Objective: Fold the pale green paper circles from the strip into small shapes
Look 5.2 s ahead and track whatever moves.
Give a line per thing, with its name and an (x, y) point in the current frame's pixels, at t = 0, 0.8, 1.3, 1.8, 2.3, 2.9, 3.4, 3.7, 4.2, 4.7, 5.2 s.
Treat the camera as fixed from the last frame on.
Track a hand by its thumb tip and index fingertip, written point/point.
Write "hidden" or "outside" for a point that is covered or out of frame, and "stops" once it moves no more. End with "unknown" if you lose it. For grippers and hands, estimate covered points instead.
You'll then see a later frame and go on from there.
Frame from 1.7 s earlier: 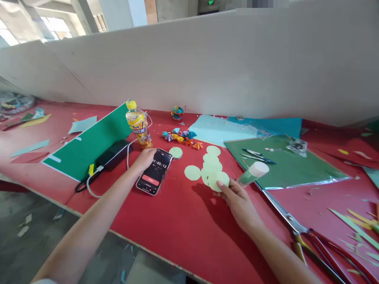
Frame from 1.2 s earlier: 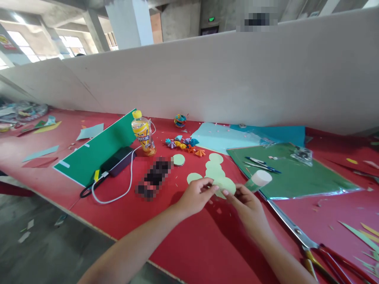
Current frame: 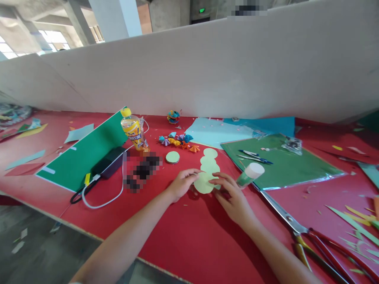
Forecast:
pale green paper circle: (204, 183) (205, 181) (206, 182) (206, 185) (217, 200) (210, 184) (210, 185) stops
left hand: (201, 174)/(204, 174) (209, 180)/(211, 171) (207, 182)/(209, 169) (206, 176)/(207, 167) (218, 200)/(217, 176) (214, 185)/(213, 184) (213, 184)/(212, 185) (212, 183)/(213, 188) (211, 183)/(212, 188) (216, 195)/(212, 196) (214, 191)/(213, 197)
right hand: (216, 189)/(210, 184) (212, 189)/(210, 188) (213, 190)/(207, 187) (216, 188)/(209, 190) (216, 182)/(217, 185) (218, 187)/(218, 186) (213, 184)/(213, 183) (215, 183)/(214, 187) (214, 183)/(213, 186) (215, 185)/(213, 188) (218, 190)/(211, 181)

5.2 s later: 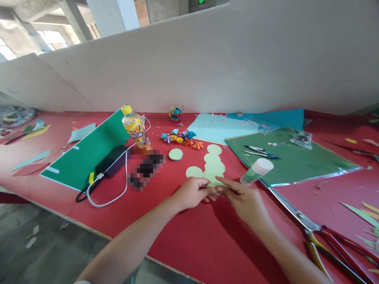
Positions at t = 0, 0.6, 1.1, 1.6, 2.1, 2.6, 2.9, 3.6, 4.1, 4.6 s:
pale green paper circle: (215, 185) (220, 186) (217, 187) (212, 184) (215, 183) (218, 185) (216, 186) (214, 184) (214, 183) (211, 196)
left hand: (220, 189)/(219, 194) (220, 187)/(219, 185) (218, 188)/(215, 182) (219, 181)/(214, 179) (222, 191)/(219, 182) (223, 189)/(221, 188) (222, 191)/(222, 189) (220, 189)/(220, 178) (213, 176)/(213, 173) (212, 190)/(213, 188)
right hand: (223, 187)/(216, 178) (221, 184)/(216, 175) (219, 187)/(219, 172) (226, 193)/(213, 187) (220, 184)/(221, 182) (220, 183)/(219, 185) (218, 184)/(219, 189) (222, 182)/(214, 175) (220, 185)/(218, 175) (218, 192)/(211, 187)

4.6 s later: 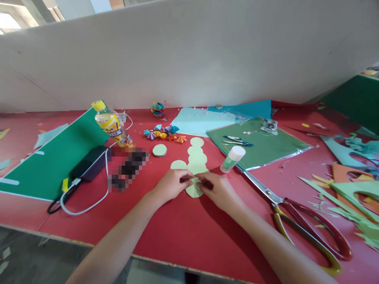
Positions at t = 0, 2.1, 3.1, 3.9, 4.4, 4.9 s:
pale green paper circle: (194, 188) (195, 193) (198, 176) (200, 181) stops
left hand: (194, 182)/(196, 180) (192, 192)/(194, 195) (196, 180)/(199, 171) (197, 177)/(198, 175) (198, 177)/(198, 175) (200, 178)/(198, 176)
right hand: (200, 183)/(194, 179) (206, 192)/(200, 195) (203, 179)/(205, 185) (205, 180)/(203, 182) (206, 176)/(200, 177) (199, 181)/(195, 180)

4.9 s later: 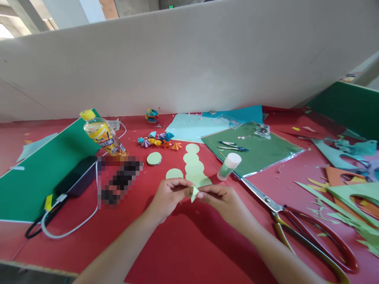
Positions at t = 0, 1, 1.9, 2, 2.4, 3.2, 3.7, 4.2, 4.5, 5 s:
pale green paper circle: (194, 193) (197, 193) (201, 197) (195, 201) (192, 197) (192, 197) (192, 197) hidden hidden hidden
pale green paper circle: (174, 174) (174, 174) (176, 177) (176, 178) (181, 178) (194, 183) (191, 182) (193, 183) stops
left hand: (197, 190)/(195, 187) (196, 190)/(195, 191) (187, 184)/(183, 173) (182, 184)/(180, 172) (181, 178)/(180, 168) (197, 189)/(193, 181) (198, 191)/(196, 178) (197, 188)/(193, 182) stops
right hand: (196, 193)/(191, 191) (199, 190)/(194, 192) (199, 195)/(195, 192) (199, 198)/(194, 195) (201, 188)/(198, 184) (201, 187)/(199, 186) (201, 193)/(191, 188) (203, 186)/(202, 178) (203, 187)/(201, 183) (202, 187)/(201, 183)

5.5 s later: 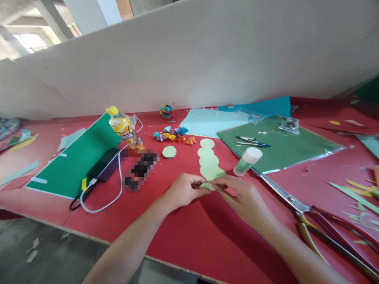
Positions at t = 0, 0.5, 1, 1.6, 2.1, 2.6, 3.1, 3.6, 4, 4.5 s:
pale green paper circle: (207, 186) (209, 182) (213, 179) (211, 185) (212, 180) (210, 181) (209, 179) (210, 182) (213, 183) (213, 178)
left hand: (214, 190)/(213, 190) (211, 189)/(210, 176) (210, 180)/(211, 175) (216, 187)/(211, 184) (208, 178)/(203, 179) (204, 168)/(206, 173) (213, 181)/(207, 176) (210, 178)/(210, 179) (210, 179)/(214, 175) (214, 183)/(212, 175)
right hand: (215, 185)/(209, 184) (216, 186)/(208, 173) (217, 181)/(212, 171) (218, 184)/(211, 173) (218, 178)/(219, 182) (221, 183)/(211, 178) (214, 182)/(210, 176) (213, 182)/(211, 178) (217, 179)/(216, 187) (215, 182)/(213, 176)

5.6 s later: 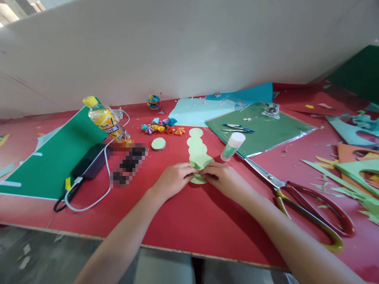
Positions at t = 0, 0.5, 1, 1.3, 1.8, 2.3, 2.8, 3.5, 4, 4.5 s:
pale green paper circle: (198, 178) (198, 185) (199, 186) (199, 186) (201, 187) (199, 185) (200, 172) (202, 168) stops
left hand: (193, 175)/(201, 174) (192, 180)/(197, 186) (193, 181)/(192, 188) (192, 183)/(193, 189) (186, 186)/(193, 189) (196, 178)/(199, 173) (198, 170)/(198, 164) (198, 169)/(200, 162) (197, 170)/(203, 167) (197, 169)/(201, 165)
right hand: (205, 175)/(198, 177) (205, 180)/(199, 182) (205, 182)/(203, 187) (206, 183)/(205, 188) (208, 185)/(206, 191) (207, 180)/(200, 178) (204, 168)/(208, 172) (204, 169)/(210, 175) (206, 169)/(204, 172) (205, 171)/(203, 166)

